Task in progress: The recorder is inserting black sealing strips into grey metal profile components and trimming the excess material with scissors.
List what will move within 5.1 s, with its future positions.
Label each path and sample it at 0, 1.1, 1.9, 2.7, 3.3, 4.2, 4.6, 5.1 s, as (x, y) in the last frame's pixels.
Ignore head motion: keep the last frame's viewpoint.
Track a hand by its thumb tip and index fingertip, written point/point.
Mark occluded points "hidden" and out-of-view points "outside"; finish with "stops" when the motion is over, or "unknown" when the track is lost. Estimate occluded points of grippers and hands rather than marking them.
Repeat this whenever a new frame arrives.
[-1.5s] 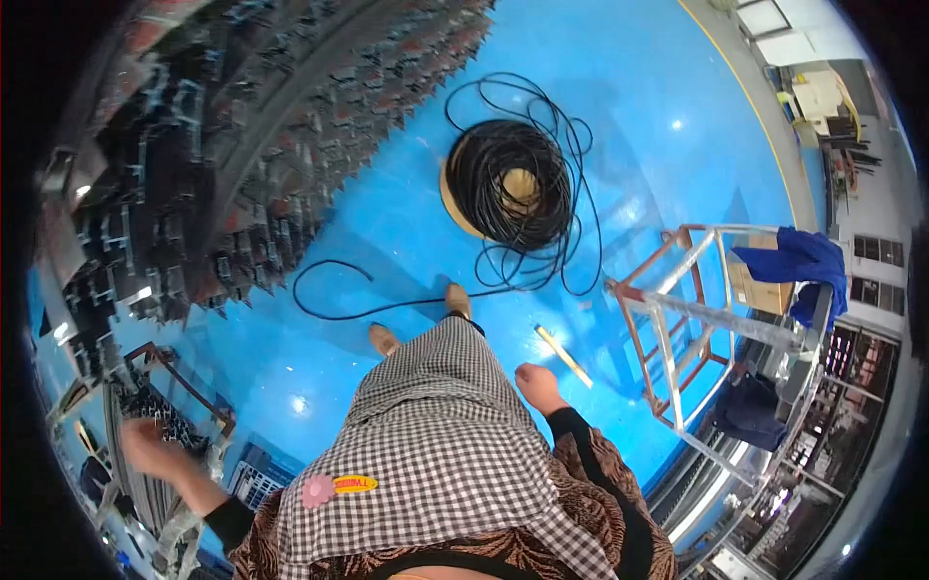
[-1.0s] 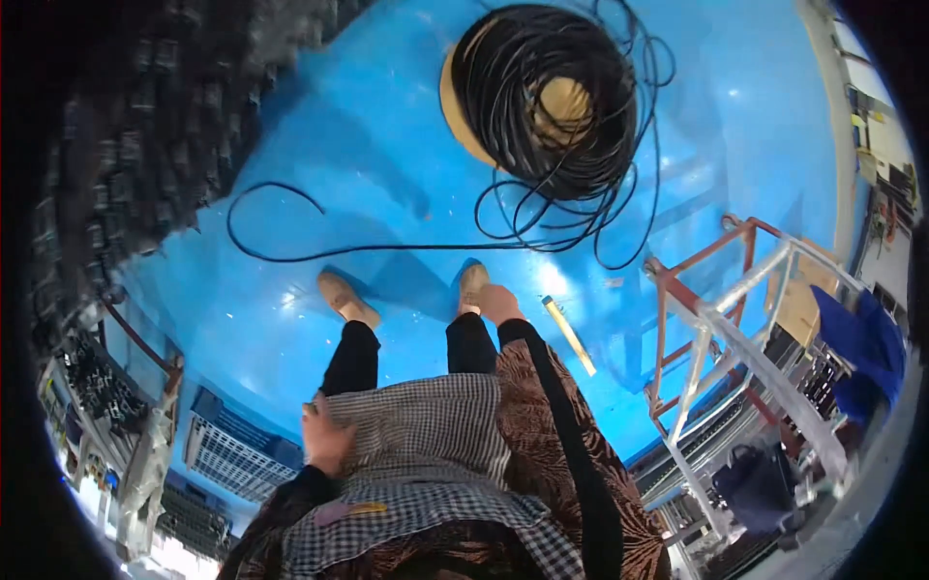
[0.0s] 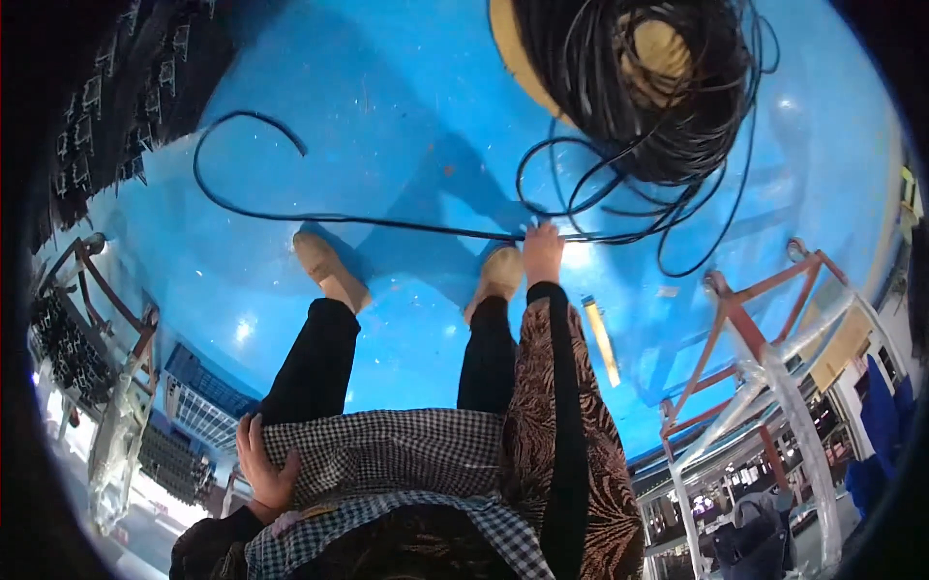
black rubber sealing strip: (392, 225) (251, 559) (115, 494) hidden hidden hidden hidden hidden
right hand: (530, 239)/(533, 234) (808, 419)/(811, 414) unknown

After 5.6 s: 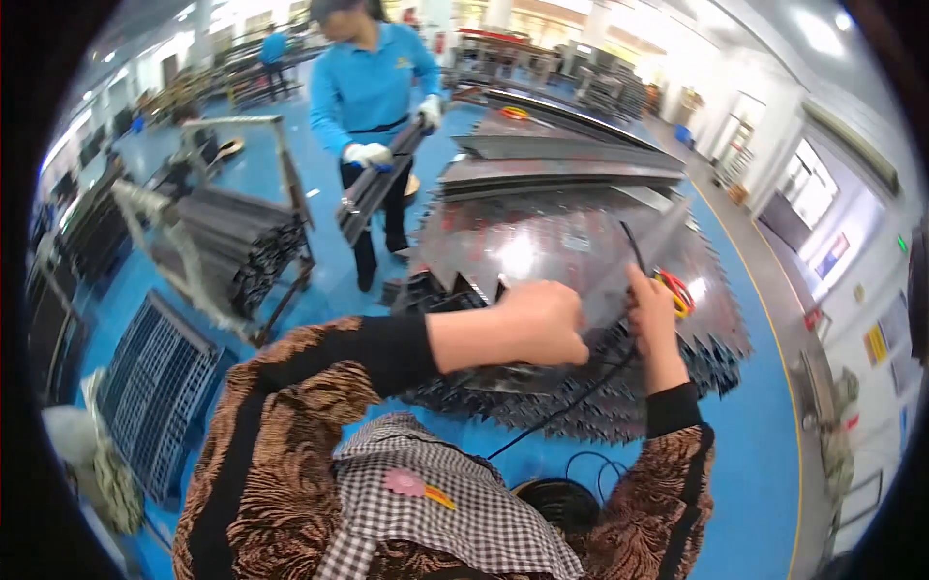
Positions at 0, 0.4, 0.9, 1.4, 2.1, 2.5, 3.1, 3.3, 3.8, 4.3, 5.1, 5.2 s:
black rubber sealing strip: (639, 268) (669, 264) (709, 375) (612, 502) (363, 472) (233, 359) (192, 310) (180, 304) (224, 285) (251, 337) (235, 367) (237, 367)
grey metal profile: (610, 297) (649, 296) (681, 339) (639, 318) (242, 273) (190, 265) (173, 258) (169, 249) (175, 262) (187, 267) (198, 268) (199, 268)
left hand: (573, 353)/(551, 334) (633, 408)/(612, 407) (632, 391)/(622, 393) (620, 436)/(633, 413) (260, 351)/(273, 320) (193, 280)/(208, 269) (177, 257)/(188, 261) (166, 254)/(184, 255) (159, 235)/(181, 236) (163, 226)/(186, 229) (167, 225)/(193, 228) (168, 224)/(194, 229)
right hand: (638, 271)/(634, 293) (655, 288)/(655, 297) (684, 383)/(681, 372) (609, 500)/(627, 466) (361, 458)/(366, 410) (241, 361)/(241, 336) (201, 309)/(201, 291) (187, 303)/(188, 288) (214, 290)/(229, 284) (236, 339)/(252, 341) (231, 374)/(239, 378) (234, 375)/(241, 377)

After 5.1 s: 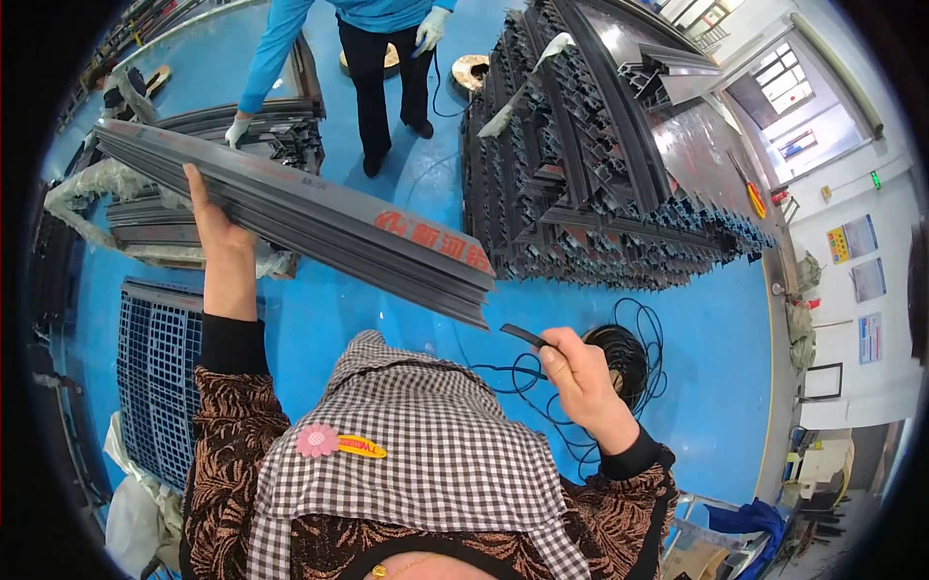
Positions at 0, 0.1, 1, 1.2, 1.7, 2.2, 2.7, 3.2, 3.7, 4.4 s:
black rubber sealing strip: (528, 338) (529, 336) (521, 338) (515, 340) (515, 340) (513, 338) (513, 332) (518, 325) (516, 325) (502, 330)
right hand: (542, 350)/(539, 349) (544, 350)/(542, 346) (535, 354)/(535, 356) (534, 353)/(535, 354) (536, 351)/(538, 352) (526, 354)/(525, 350) (528, 344)/(525, 336) (533, 335)/(534, 327) (528, 337)/(531, 327) (517, 343)/(519, 333)

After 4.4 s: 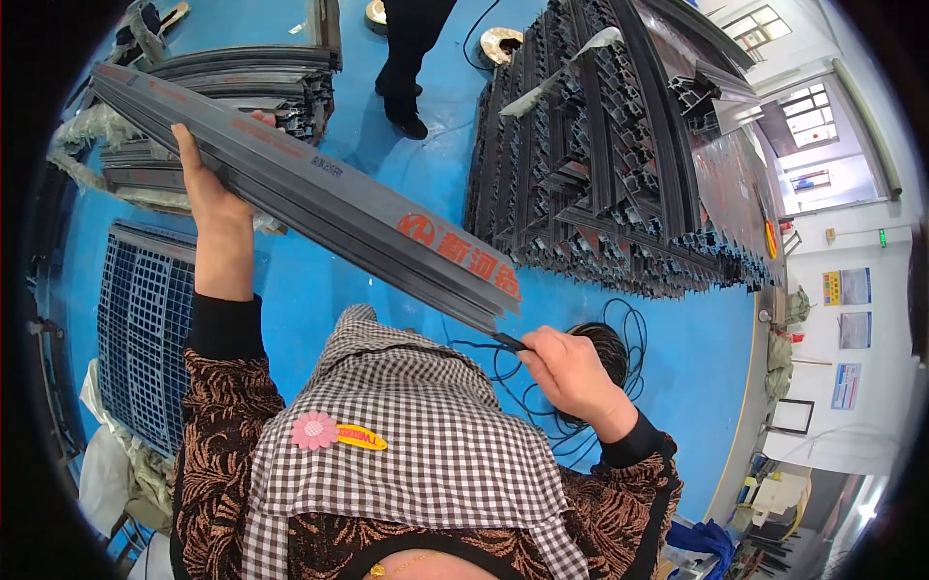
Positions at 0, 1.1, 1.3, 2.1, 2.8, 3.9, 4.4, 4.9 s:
black rubber sealing strip: (511, 342) (472, 326) (483, 329) (482, 319) (495, 321) (517, 329) (494, 310) (474, 310)
grey metal profile: (293, 186) (266, 178) (268, 172) (273, 166) (285, 165) (289, 172) (284, 167) (280, 172)
right hand: (524, 358)/(529, 349) (484, 337)/(479, 329) (500, 342)/(492, 336) (498, 336)/(492, 334) (516, 335)/(512, 333) (599, 371)/(595, 371) (521, 335)/(521, 321) (493, 324)/(491, 311)

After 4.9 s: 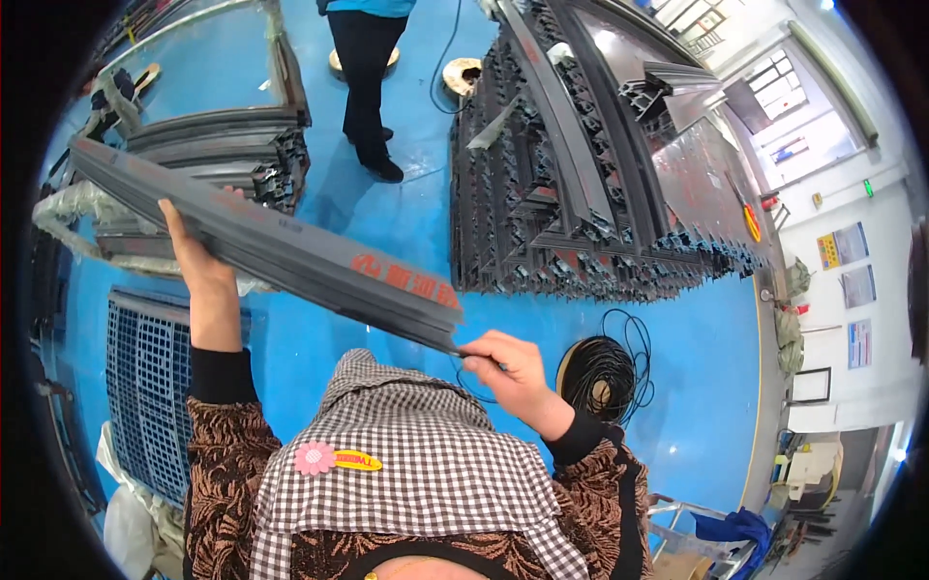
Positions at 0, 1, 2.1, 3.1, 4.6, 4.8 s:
black rubber sealing strip: (453, 351) (446, 352) (488, 353) (467, 350) (444, 349) (444, 355)
grey metal profile: (258, 242) (248, 236) (266, 229) (271, 226) (251, 231) (244, 236)
right hand: (472, 362)/(468, 350) (466, 363)/(457, 364) (546, 382)/(544, 377) (482, 367)/(482, 355) (455, 360)/(455, 351) (466, 368)/(466, 360)

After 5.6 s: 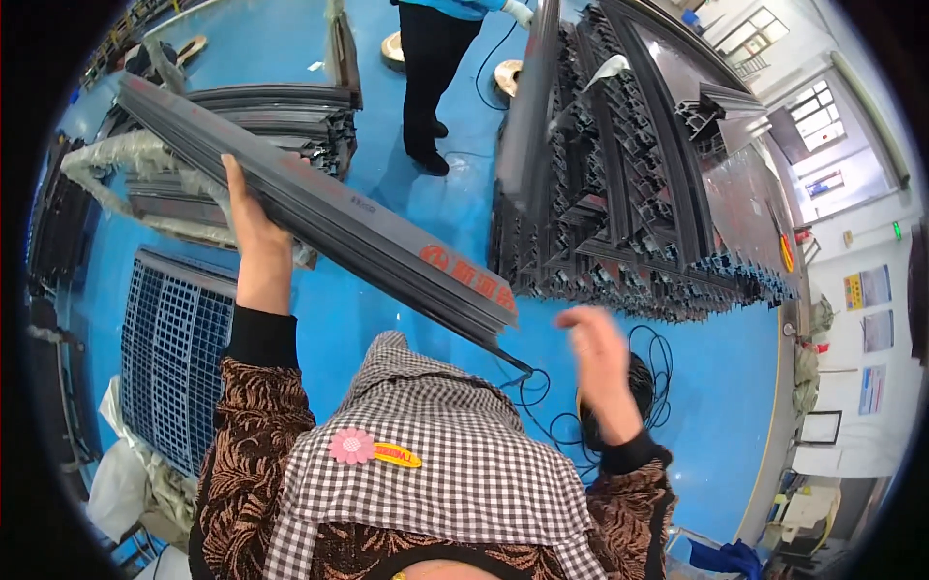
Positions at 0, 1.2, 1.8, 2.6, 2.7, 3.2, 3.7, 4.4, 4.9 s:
black rubber sealing strip: (501, 354) (450, 379) (454, 352) (415, 392) (405, 401) (346, 410) (376, 383) (363, 392) (373, 391)
grey metal profile: (312, 206) (276, 210) (268, 198) (235, 222) (226, 221) (193, 227) (225, 243) stops
left hand: (225, 161)/(268, 153) (311, 262)/(311, 286) (293, 227)/(291, 250) (260, 255)/(268, 232) (249, 254)/(258, 231) (191, 270)/(176, 256) (303, 346)/(306, 335) (292, 348)/(294, 337) (298, 344)/(296, 334)
right hand: (557, 336)/(558, 319) (384, 307)/(361, 243) (384, 294)/(353, 228) (398, 340)/(374, 287) (383, 346)/(362, 285) (250, 295)/(264, 270) (246, 276)/(278, 259) (246, 301)/(276, 280) (255, 306)/(282, 287)

